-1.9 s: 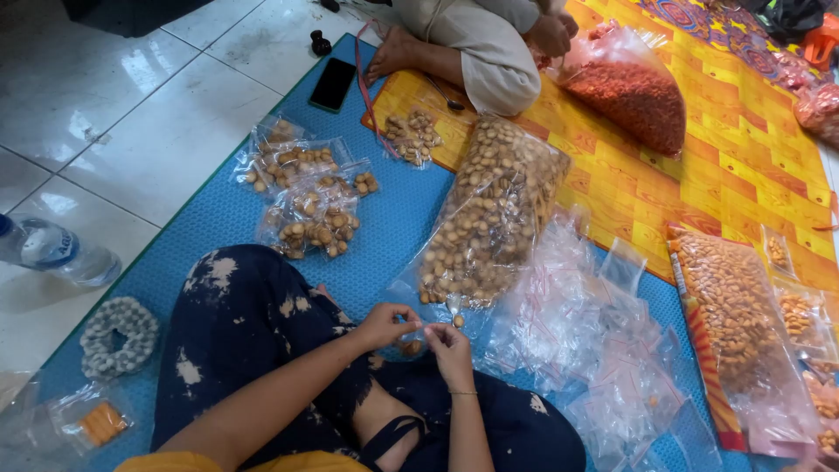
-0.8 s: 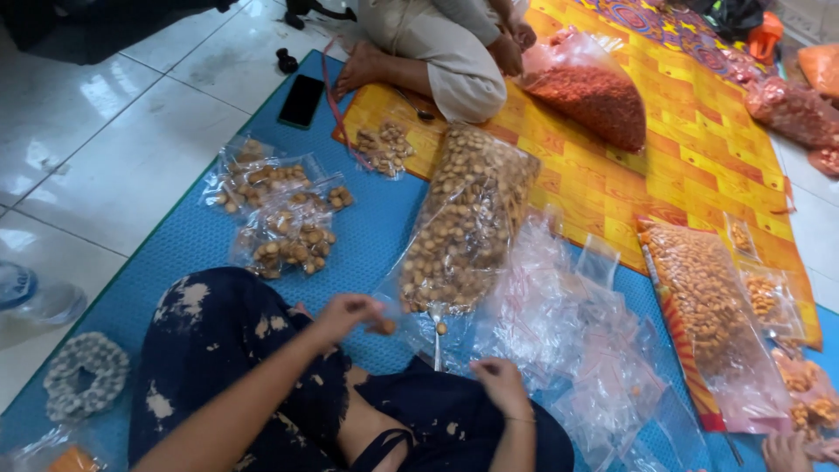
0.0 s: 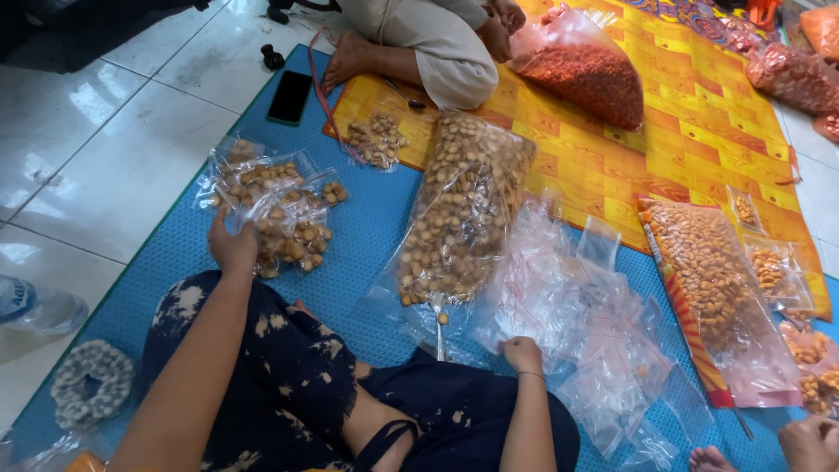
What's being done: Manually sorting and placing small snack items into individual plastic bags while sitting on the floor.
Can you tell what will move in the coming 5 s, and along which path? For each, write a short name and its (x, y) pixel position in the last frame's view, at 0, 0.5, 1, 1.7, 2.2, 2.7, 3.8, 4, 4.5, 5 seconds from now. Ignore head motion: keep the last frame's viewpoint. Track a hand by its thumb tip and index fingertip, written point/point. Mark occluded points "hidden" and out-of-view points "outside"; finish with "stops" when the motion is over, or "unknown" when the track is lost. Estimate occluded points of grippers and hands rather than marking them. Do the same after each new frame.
small clear zip bag for snacks: (509, 333) (460, 349) (402, 356) (397, 361) (399, 352) (405, 356) (408, 358) (408, 359) (406, 357) (404, 352)
left hand: (252, 220)/(224, 207) (362, 307)/(360, 283) (398, 349)/(405, 349) (400, 354)/(403, 351) (401, 349)/(400, 338) (403, 363)/(411, 345) (405, 389)/(417, 342) (410, 390)/(416, 346) (412, 375)/(412, 344) (411, 371)/(408, 338)
right hand: (500, 343)/(504, 347) (475, 349)/(482, 339) (413, 353)/(417, 343) (409, 356)/(409, 353) (411, 353)/(409, 349) (418, 355)/(409, 357) (390, 384)/(406, 384) (392, 382)/(400, 372) (442, 346)/(448, 350) (437, 337)/(440, 340)

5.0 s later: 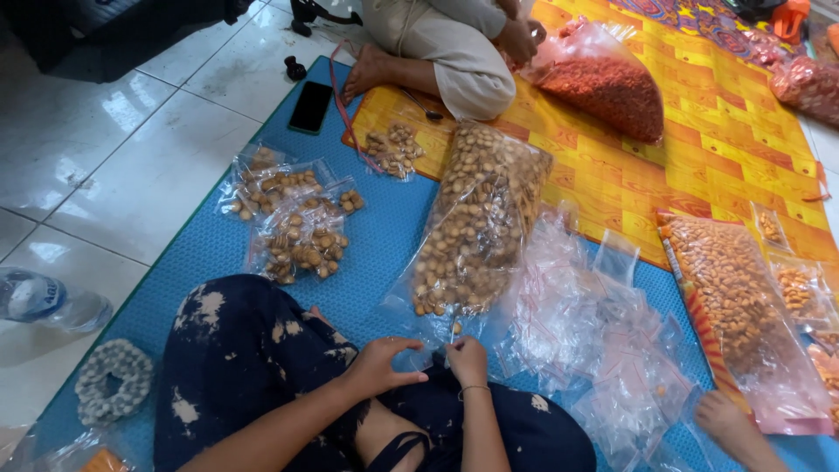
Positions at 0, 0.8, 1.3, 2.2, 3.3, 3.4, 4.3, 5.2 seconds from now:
small clear zip bag for snacks: (416, 359) (411, 358) (411, 354) (414, 351) (409, 344) (410, 343) (409, 351) (413, 355)
metal spoon: (454, 329) hidden hidden hidden (458, 345) (458, 346) (450, 362) (431, 357)
left hand: (422, 379)/(420, 345) (420, 376)/(419, 346) (422, 371)/(419, 342) (424, 367)/(418, 336) (422, 358)/(414, 328) (422, 355)/(414, 324) (420, 369)/(420, 335) (419, 379)/(422, 333)
right hand: (450, 346)/(452, 349) (471, 302)/(489, 279) (469, 298)/(482, 278) (482, 354)/(483, 340) (481, 362)/(477, 365) (481, 363)/(476, 363) (476, 372)/(473, 372) (456, 365)/(458, 364)

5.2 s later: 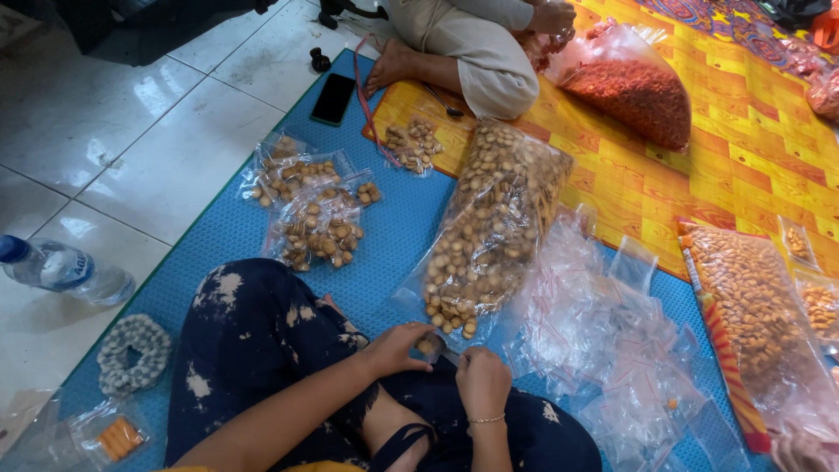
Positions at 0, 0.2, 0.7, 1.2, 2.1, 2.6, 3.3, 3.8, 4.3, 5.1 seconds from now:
small clear zip bag for snacks: (423, 347) (422, 344) (422, 335) (417, 328) (415, 330) (418, 335) (416, 332) (417, 332) (415, 332) (417, 339)
metal spoon: (443, 350) (446, 343) (479, 351) (460, 338) (459, 338) (445, 337) (483, 338) (489, 345) (468, 346) (461, 350)
left hand: (428, 372)/(434, 327) (431, 360)/(433, 323) (432, 350)/(430, 312) (430, 339)/(423, 307) (426, 345)/(424, 312) (427, 349)/(425, 320) (429, 345)/(424, 315) (430, 345)/(424, 313) (429, 345)/(423, 313) (428, 357)/(427, 321)
right hand: (466, 360)/(468, 359) (469, 356)/(472, 354) (502, 367)/(500, 368) (473, 350)/(472, 348) (476, 352)/(476, 350) (466, 351)/(468, 349) (499, 359)/(502, 355) (505, 374)/(504, 365) (490, 367)/(484, 358) (485, 369)/(476, 358)

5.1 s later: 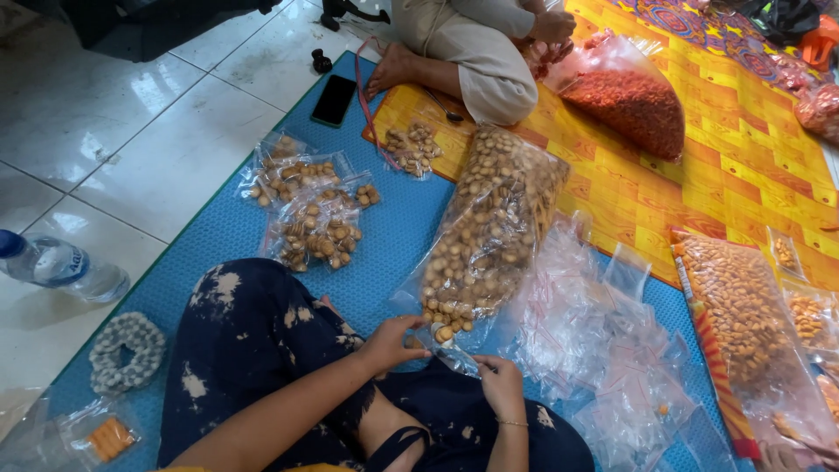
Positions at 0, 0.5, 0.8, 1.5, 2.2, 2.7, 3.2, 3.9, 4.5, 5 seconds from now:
metal spoon: (459, 350) (446, 347) (444, 339) (463, 329) (454, 340) (454, 339) (458, 355) (444, 344) (489, 351) (472, 344)
right hand: (482, 369)/(474, 358) (471, 365)/(465, 357) (472, 359)/(464, 349) (481, 354)/(476, 338) (471, 355)/(464, 346) (474, 360)/(467, 348) (482, 371)/(472, 363) (467, 361)/(464, 354) (503, 372)/(505, 366) (492, 364)/(488, 357)

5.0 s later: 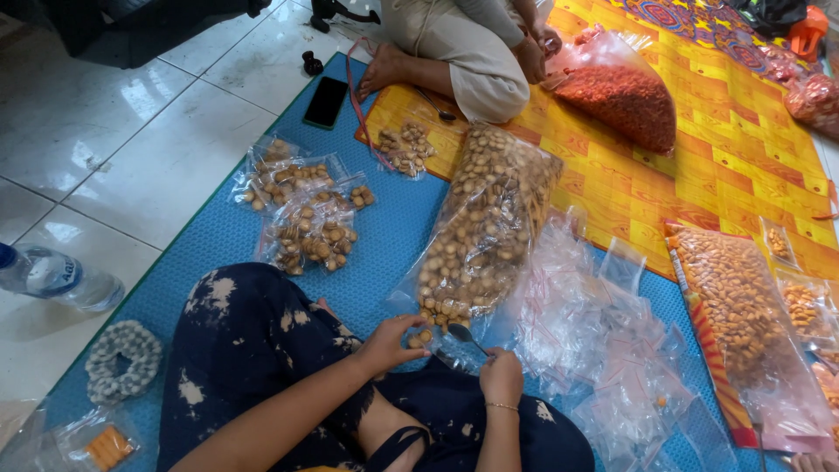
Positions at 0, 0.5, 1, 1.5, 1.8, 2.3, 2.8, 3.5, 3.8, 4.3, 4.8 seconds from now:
metal spoon: (471, 341) (456, 339) (460, 341) (461, 330) (458, 323) (447, 317) (451, 325) stops
left hand: (427, 355)/(426, 321) (425, 354)/(427, 320) (425, 353)/(424, 319) (427, 348)/(425, 318) (430, 346)/(427, 316) (430, 344)/(429, 317) (429, 341)/(430, 320) (430, 336)/(433, 328) (425, 338)/(433, 328) (420, 326)/(423, 323) (424, 332)/(423, 327)
right hand: (491, 361)/(486, 354) (475, 353)/(472, 350) (477, 357)/(475, 352) (481, 351)/(479, 343) (476, 345)/(469, 333) (455, 352)/(456, 329) (421, 349)/(427, 325) (439, 345)/(437, 338) (440, 346)/(439, 334) (425, 349)/(428, 335) (432, 344)/(430, 340)

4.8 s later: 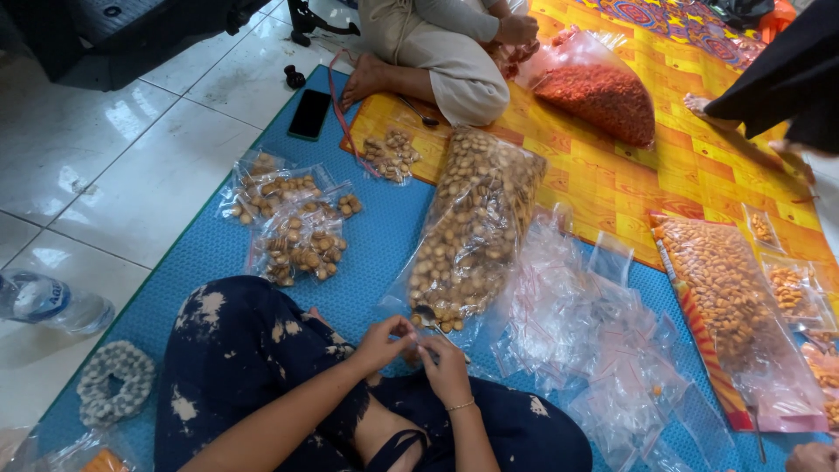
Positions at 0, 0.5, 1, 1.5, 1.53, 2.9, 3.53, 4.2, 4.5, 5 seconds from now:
small clear zip bag for snacks: (413, 349) (418, 348) (419, 348) (423, 343) (424, 343) (266, 223) (279, 228) (304, 233) (313, 243) (299, 241)
small empty clear zip bag: hidden hidden hidden hidden hidden hidden hidden (533, 341) (527, 342) (461, 346)
left hand: (413, 339)/(412, 334) (418, 345)/(420, 341) (417, 342)/(417, 340) (415, 335)/(419, 332) (415, 335)/(418, 332) (265, 231)/(252, 218) (277, 226)/(267, 224) (327, 251)/(316, 236) (349, 264)/(341, 248) (409, 337)/(417, 335)
right hand: (421, 351)/(420, 346) (426, 348)/(428, 345) (425, 346)/(427, 345) (435, 341)/(435, 342) (435, 341)/(435, 343) (551, 335)/(554, 336) (532, 340)/(541, 330) (517, 347)/(521, 339) (519, 349)/(519, 350) (492, 349)/(509, 337)

